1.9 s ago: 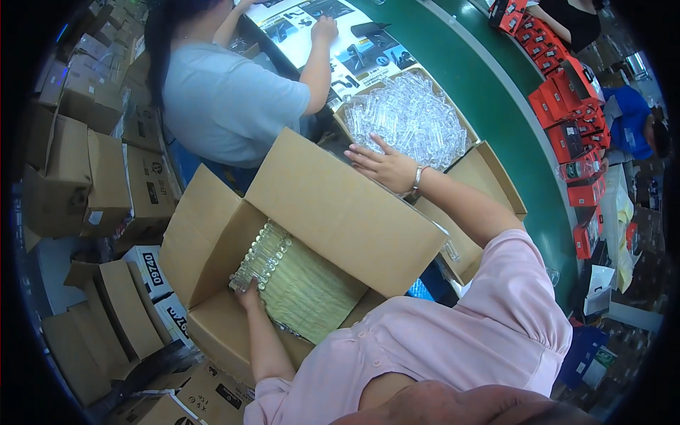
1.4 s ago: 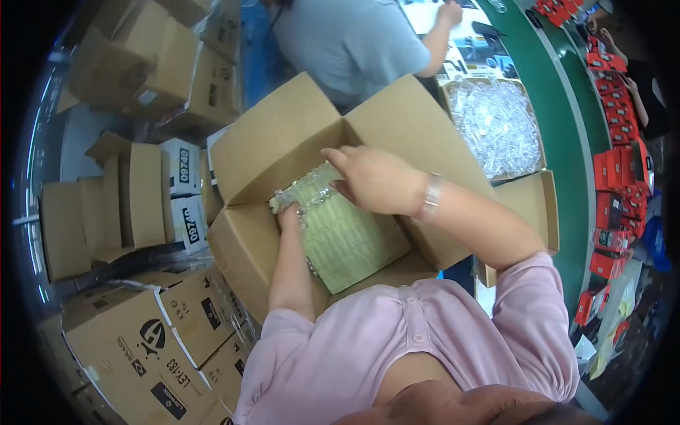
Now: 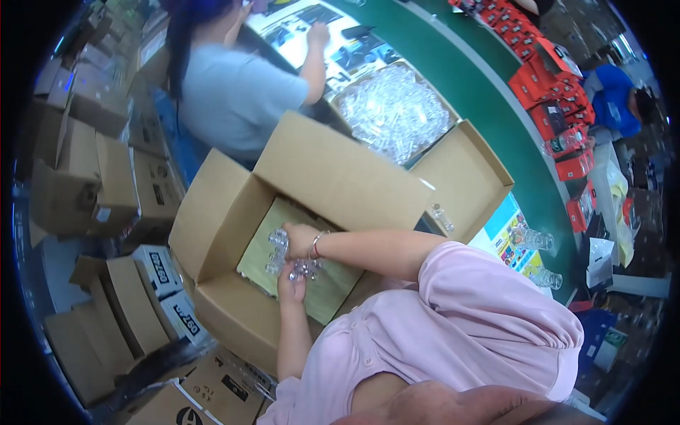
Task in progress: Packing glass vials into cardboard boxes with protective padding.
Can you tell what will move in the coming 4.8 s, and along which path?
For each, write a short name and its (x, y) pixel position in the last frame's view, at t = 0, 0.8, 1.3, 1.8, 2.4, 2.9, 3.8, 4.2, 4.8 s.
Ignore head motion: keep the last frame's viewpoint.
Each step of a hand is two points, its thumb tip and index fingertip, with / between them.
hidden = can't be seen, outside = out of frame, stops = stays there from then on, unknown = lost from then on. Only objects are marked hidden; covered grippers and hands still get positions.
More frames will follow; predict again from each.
bunch of clear glass vials: (279, 246) (292, 266) (300, 225) (475, 114) (445, 102) (456, 103) (453, 103) (461, 104) (462, 101)
bunch of clear glass vials: (302, 271) (317, 283) (319, 273) (292, 263) (273, 259) (291, 138) (336, 83) stops
left hand: (290, 263)/(292, 255) (303, 278)/(307, 252) (304, 270)/(314, 251) (291, 262)/(293, 257) (284, 258)/(274, 255) (312, 138)/(293, 121) (349, 93)/(337, 86) (346, 86)/(339, 83) (343, 86)/(341, 87)
right hand: (289, 260)/(289, 232) (321, 264)/(304, 236) (315, 220)/(306, 189) (465, 104)/(469, 101) (433, 103)/(443, 90) (443, 102)/(449, 91) (445, 100)/(450, 91) (450, 96)/(454, 91) (450, 93)/(454, 89)

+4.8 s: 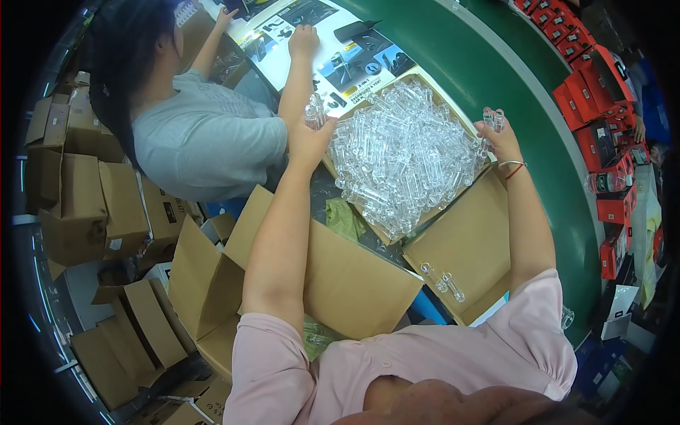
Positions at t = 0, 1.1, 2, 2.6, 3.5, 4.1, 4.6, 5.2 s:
bunch of clear glass vials: (493, 120) (497, 120) (455, 75) (434, 88) (471, 120) (427, 119) hidden hidden
bunch of clear glass vials: (316, 113) (334, 131) (316, 152) (364, 152) (349, 165) hidden hidden hidden
small handful of clear glass vials: (317, 340) (317, 340) (317, 340) (317, 340) (317, 340) (317, 340) (314, 332) (304, 346)
left hand: (328, 121)/(327, 121) (338, 144)/(324, 133) (321, 159)/(306, 152) (370, 163)/(356, 139) (359, 179)/(351, 159) (289, 330)/(269, 324) (341, 336)/(327, 314) (326, 343)/(330, 329)
right hand: (477, 122)/(484, 112) (482, 122)/(493, 111) (440, 84)/(454, 67) (426, 97)/(437, 83) (466, 125)/(473, 117) (421, 133)/(428, 116) (427, 109)/(436, 103) (355, 320)/(336, 307)

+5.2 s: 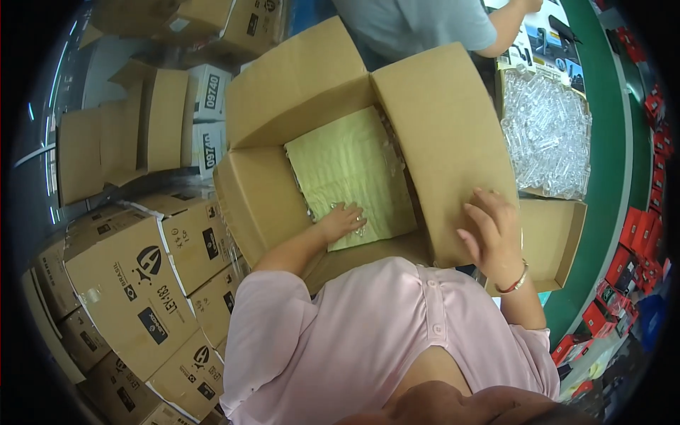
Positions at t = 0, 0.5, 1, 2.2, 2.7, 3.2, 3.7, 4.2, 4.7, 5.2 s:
small handful of clear glass vials: (348, 219) (362, 201) (378, 137) (563, 156) (578, 118) (584, 125) (607, 193) (597, 215) (584, 211) (601, 203)
left hand: (351, 229)/(366, 218) (359, 215)/(364, 207) (392, 140)/(384, 134) (521, 117)/(515, 107) (558, 117)/(556, 104) (565, 124)/(559, 112) (565, 146)/(567, 146) (577, 320)/(564, 346) (584, 346)/(552, 388) (578, 360)/(546, 397)
right hand: (471, 229)/(475, 206) (448, 227)/(454, 206) (442, 219)/(447, 200) (566, 172)/(578, 166) (563, 149)/(573, 146) (558, 148)/(570, 150) (549, 172)/(565, 159) (570, 199)/(577, 195) (560, 194)/(569, 194) (583, 198)/(590, 199)

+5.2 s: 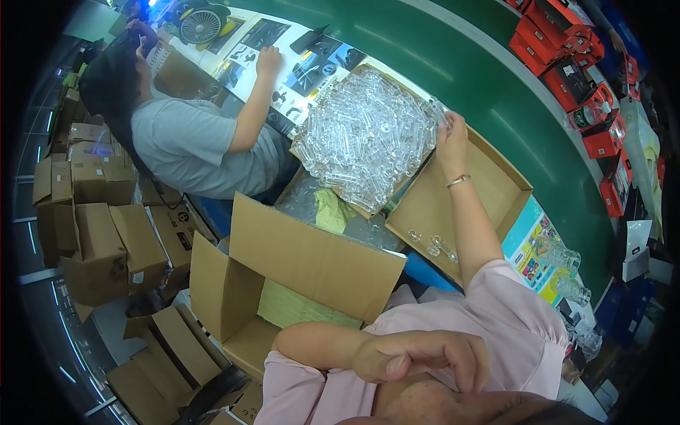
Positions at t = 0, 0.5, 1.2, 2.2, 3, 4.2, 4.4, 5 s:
cardboard carton lined with yellow padding: (289, 304) (289, 304) (297, 319) (235, 323) (263, 311) (277, 311) (276, 310) (265, 308)
left hand: (395, 363)/(460, 393) (270, 344)/(246, 339) (300, 358)/(305, 354) (261, 352)/(262, 349) (287, 331)/(288, 326) (304, 325)/(305, 325) (301, 322)/(304, 322) (265, 340)/(262, 337)
right hand: (443, 122)/(450, 112) (441, 113)/(441, 103) (350, 292)/(333, 254) (233, 333)/(220, 324) (234, 255)/(245, 250) (266, 282)/(270, 265) (266, 278)/(264, 264) (242, 266)/(240, 256)

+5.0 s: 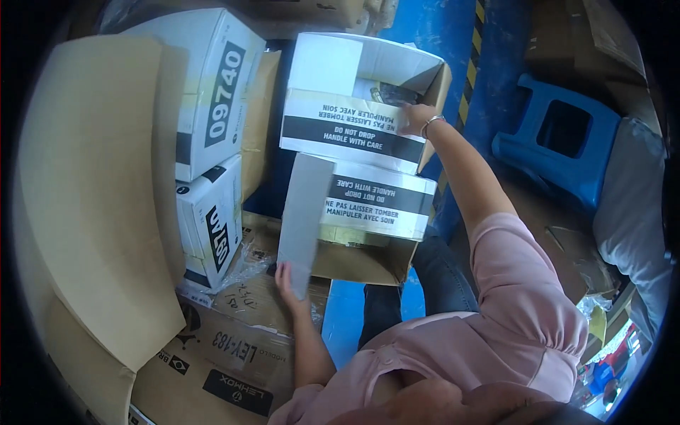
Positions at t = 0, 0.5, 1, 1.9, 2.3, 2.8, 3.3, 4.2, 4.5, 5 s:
cardboard carton lined with yellow padding: (356, 228) (363, 233) (352, 204) hidden hidden hidden outside stops
white carton with rows of glass vials: (364, 104) (372, 100) (493, 101) outside outside (556, 421) outside outside (536, 424) (531, 422)
left hand: (303, 277)/(295, 264) (339, 268)/(326, 270) (339, 242)/(337, 243) (359, 315)/(371, 319) (380, 331)/(388, 330) (429, 382)/(434, 376) outside outside/(507, 415) (490, 418)/(493, 416) (505, 411)/(506, 416)
right hand: (399, 130)/(407, 110) (472, 177)/(472, 173) (531, 185)/(532, 182) unknown

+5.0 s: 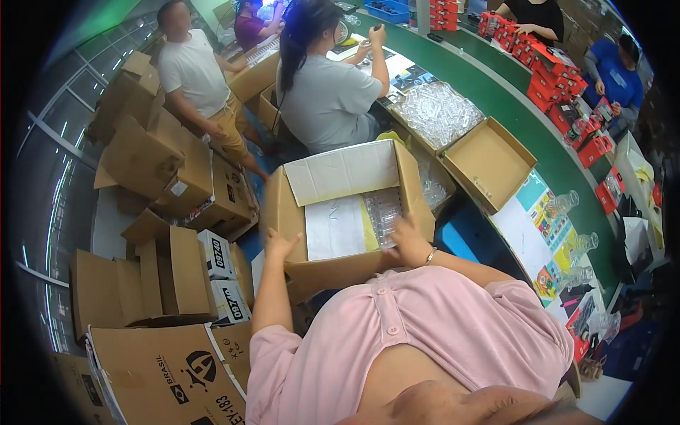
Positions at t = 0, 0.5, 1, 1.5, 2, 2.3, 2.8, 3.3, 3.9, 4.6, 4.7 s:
white carton with rows of glass vials: (348, 216) (360, 227) (367, 233) (368, 232) (369, 216) (376, 219) (377, 216) (374, 213) (369, 213) (373, 206) (373, 206)
white paper sheet with yellow padding: (338, 227) (338, 227) (338, 227) (338, 227) (338, 227) (338, 227) (374, 211) (399, 200) (397, 207) (418, 164) (422, 108)
left hand: (296, 232)/(271, 226) (306, 274)/(299, 280) (354, 254)/(339, 251) (334, 231)/(337, 229) (346, 187)/(332, 173) (343, 189)/(333, 179) unknown
right hand: (395, 245)/(395, 229) (421, 200)/(415, 190) (433, 205)/(423, 188) (446, 209)/(434, 191) (452, 213)/(439, 199) (448, 212)/(439, 198) (449, 207)/(439, 191) (449, 212)/(440, 194) (441, 206)/(432, 189) (427, 197)/(413, 181) (446, 154)/(443, 133)

